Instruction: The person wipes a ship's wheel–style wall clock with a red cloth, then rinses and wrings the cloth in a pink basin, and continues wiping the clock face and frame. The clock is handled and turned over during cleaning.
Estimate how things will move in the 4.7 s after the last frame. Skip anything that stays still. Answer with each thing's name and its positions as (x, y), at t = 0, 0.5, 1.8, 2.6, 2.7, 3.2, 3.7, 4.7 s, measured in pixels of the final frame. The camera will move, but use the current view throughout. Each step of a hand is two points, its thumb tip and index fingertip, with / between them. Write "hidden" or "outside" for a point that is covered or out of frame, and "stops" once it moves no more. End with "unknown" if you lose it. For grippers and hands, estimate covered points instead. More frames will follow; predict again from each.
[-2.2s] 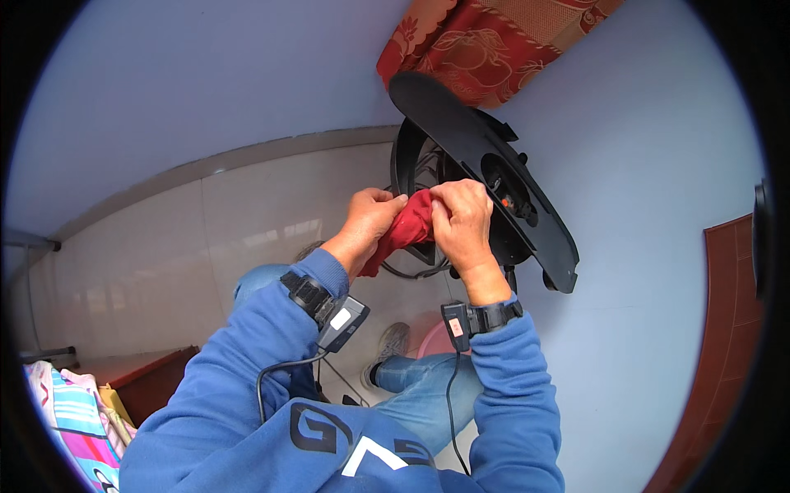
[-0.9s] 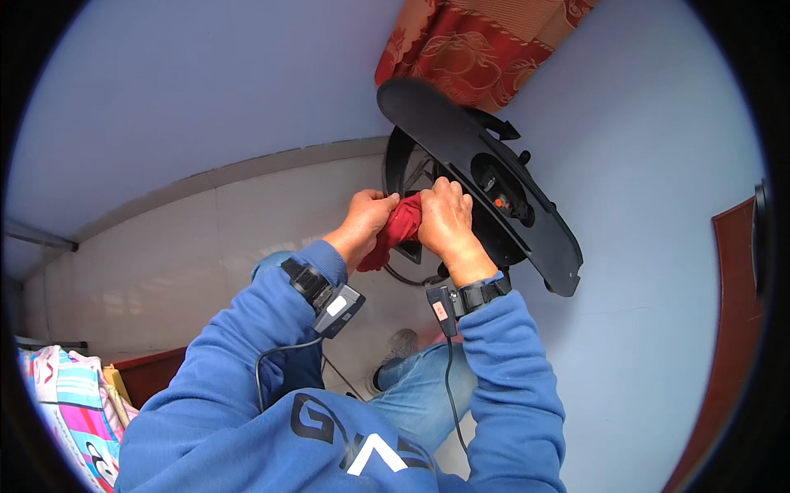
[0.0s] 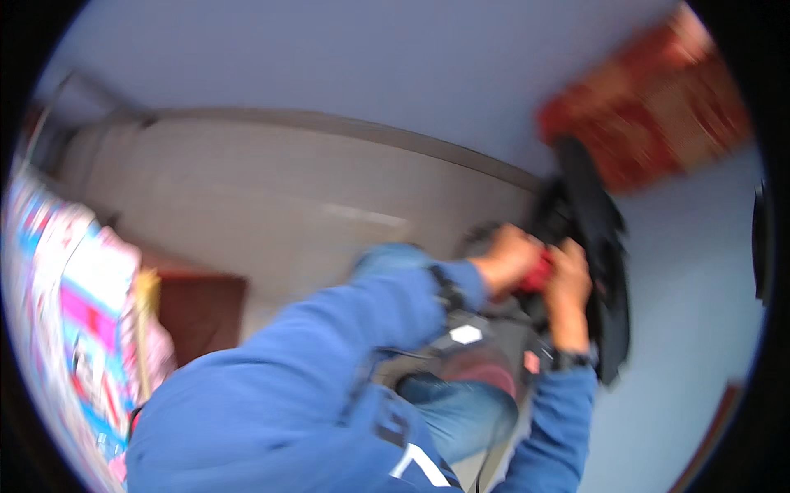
red cloth: (536, 271) (562, 273) (493, 275) (523, 340) (510, 351) (435, 243) (441, 212) (386, 167)
small folding stool with woven brown seat: (390, 380) (390, 380) (390, 380) (390, 380) (390, 380) (390, 380) (336, 397) (434, 203)
left hand: (535, 242)/(533, 248) (548, 243)/(538, 242) (519, 241)/(514, 255) (517, 350)/(518, 351) (501, 354)/(503, 357) (450, 273)/(447, 268) (444, 200)/(441, 202) (372, 152)/(372, 151)
right hand: (556, 257)/(556, 255) (570, 274)/(571, 261) (515, 369)/(524, 360) (458, 318)/(455, 304) (453, 326)/(447, 310) (401, 366)/(393, 351) (320, 406)/(340, 392) (420, 172)/(430, 172)

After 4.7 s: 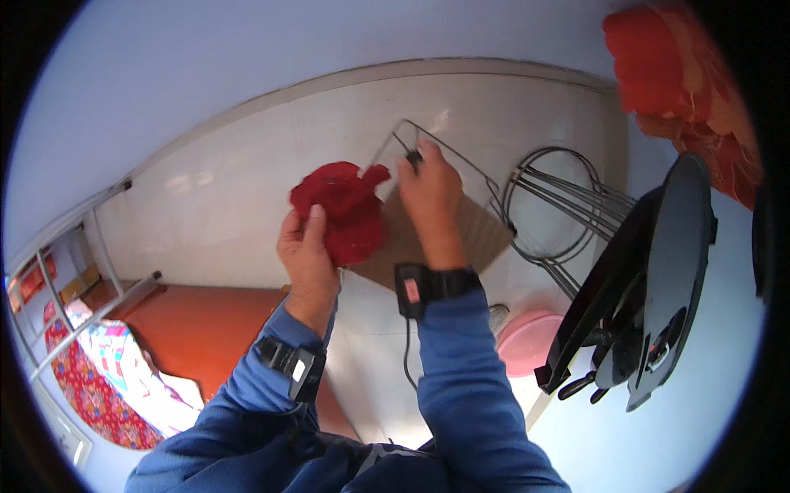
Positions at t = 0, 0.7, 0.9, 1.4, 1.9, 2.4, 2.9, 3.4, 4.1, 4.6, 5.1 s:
red cloth: (342, 210) (418, 280) (427, 285) (416, 277) (402, 290) (400, 284) (390, 230) (605, 305) outside outside (593, 489)
ship's wheel and anchor wall clock: (642, 296) (642, 296) (642, 296) (623, 318) (579, 363) (570, 401) (592, 410) (605, 434) (605, 434) (608, 431) (612, 389)
small folding stool with woven brown seat: (426, 228) (653, 219) stops
tall round stool with metal legs: (570, 210) (570, 210) (552, 240) (556, 238) (651, 269) (625, 344) (648, 368) (676, 402) stops
left hand: (313, 206)/(316, 194) (410, 266)/(412, 258) (412, 274)/(413, 266) (416, 257)/(416, 249) (427, 263)/(428, 255) (420, 256)/(417, 248) (394, 174)/(395, 172) (658, 239)/(650, 218) outside/(529, 492) (601, 454)/(614, 405) (546, 423)/(610, 406)
right hand: (402, 161)/(418, 146) (577, 333)/(588, 316) (607, 346)/(608, 311) (607, 352)/(614, 327) (547, 385)/(546, 361) (511, 401)/(508, 383) (507, 402)/(507, 383) (491, 418)/(478, 399) outside/(535, 476) outside outside/(613, 481)

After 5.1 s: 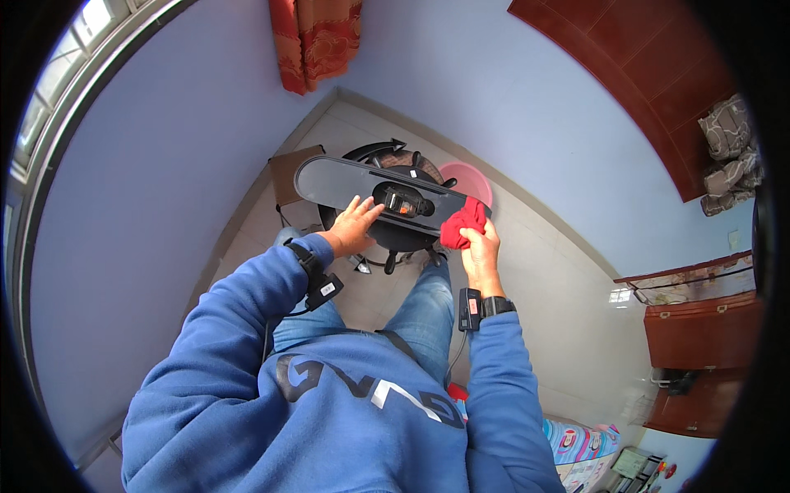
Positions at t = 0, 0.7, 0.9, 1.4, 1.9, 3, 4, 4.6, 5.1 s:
red cloth: (463, 224) (408, 189) (469, 205) (459, 199) (446, 200) (472, 211) (444, 214) (467, 205) (387, 183)
left hand: (369, 244)/(382, 206) (370, 234)/(382, 214) (369, 236)/(382, 213) (369, 237)/(385, 211) (362, 238)/(382, 210) (362, 235)/(381, 208) (342, 228)/(359, 197) (341, 227)/(360, 197) (313, 188)/(318, 169)
right hand: (463, 230)/(470, 208) (410, 213)/(407, 201) (469, 216)/(467, 211) (459, 218)/(460, 204) (452, 219)/(450, 212) (460, 224)/(460, 219) (452, 227)/(451, 223) (467, 218)/(469, 212) (396, 199)/(390, 186)

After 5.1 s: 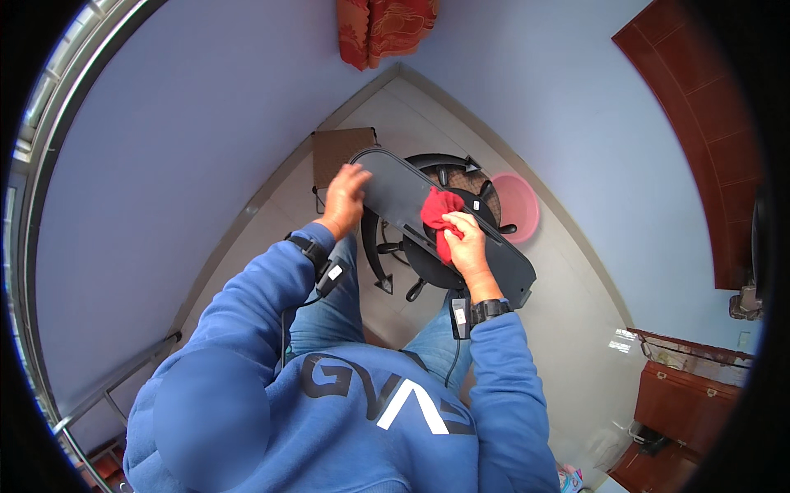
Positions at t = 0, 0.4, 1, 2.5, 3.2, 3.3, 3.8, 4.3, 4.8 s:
red cloth: (441, 212) (411, 198) (369, 183) (498, 324) (451, 266) (483, 276) (512, 312) (508, 309) (516, 298)
left hand: (359, 193)/(369, 173) (352, 182)/(360, 179) (349, 183)/(359, 180) (344, 171)/(346, 166) (347, 171)/(351, 162) (348, 171)/(351, 162) (348, 168)/(353, 152) (350, 152)/(352, 155) (347, 135)/(364, 143)
right hand: (446, 232)/(444, 217) (414, 222)/(406, 203) (363, 198)/(364, 195) (516, 305)/(507, 303) (454, 269)/(462, 256) (487, 278)/(499, 265) (522, 301)/(516, 293) (518, 296)/(507, 293) (529, 291)/(523, 282)

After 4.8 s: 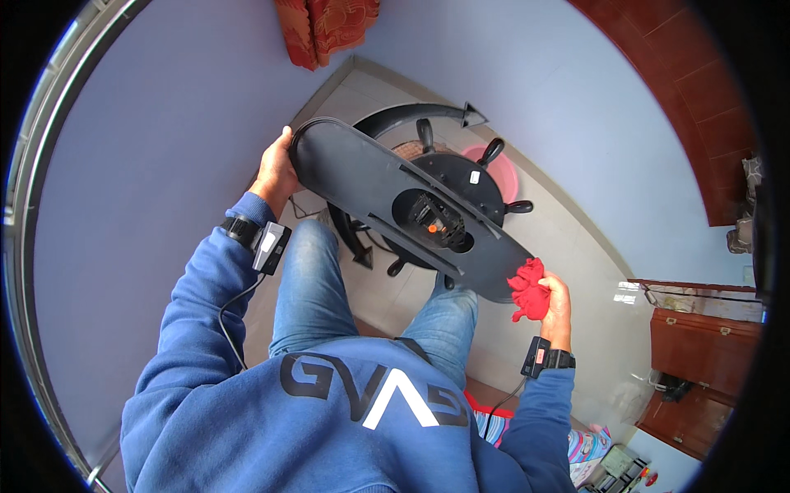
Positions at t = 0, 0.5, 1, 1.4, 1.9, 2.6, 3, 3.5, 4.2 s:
red cloth: (530, 290) (539, 290) (535, 287) (543, 283) (543, 293) (517, 290) (518, 297) (513, 304) (518, 320)
ship's wheel and anchor wall clock: (420, 212) (431, 173) (424, 195) (425, 190) (422, 207) (419, 221) (417, 226) (418, 227) (429, 214)
left hand: (286, 128)/(309, 134) (270, 108)/(284, 123) (291, 124)/(299, 127) (300, 151)/(315, 153) (303, 178)/(316, 160) (304, 180)/(311, 153) (308, 182)/(314, 155) (309, 179)/(297, 161) (452, 313)/(441, 263)
right hand: (545, 278)/(535, 268) (556, 285)/(550, 265) (553, 276)/(543, 265) (561, 277)/(556, 261) (557, 285)/(551, 263) (526, 277)/(525, 270) (529, 282)/(521, 271) (524, 288)/(517, 276) (546, 310)/(528, 294)

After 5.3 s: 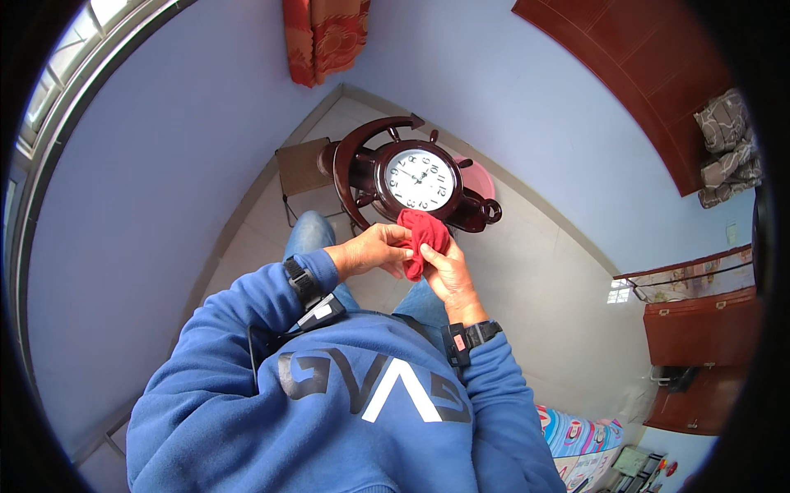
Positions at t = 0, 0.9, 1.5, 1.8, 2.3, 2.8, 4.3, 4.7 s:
red cloth: (422, 238) (381, 200) (429, 151) (380, 164) (390, 126) (347, 147) (374, 237) (370, 242)
left hand: (411, 252)/(421, 243) (356, 221)/(346, 202) (353, 222)/(344, 204) (354, 221)/(346, 203) (357, 223)/(347, 203) (356, 221)/(350, 202) (333, 189)/(349, 199) (345, 204)/(359, 217)
right hand: (425, 245)/(424, 220) (389, 210)/(379, 189) (430, 146)/(436, 142) (385, 171)/(382, 161) (389, 125)/(393, 115) (351, 138)/(351, 133) (380, 237)/(368, 231) (378, 252)/(369, 242)

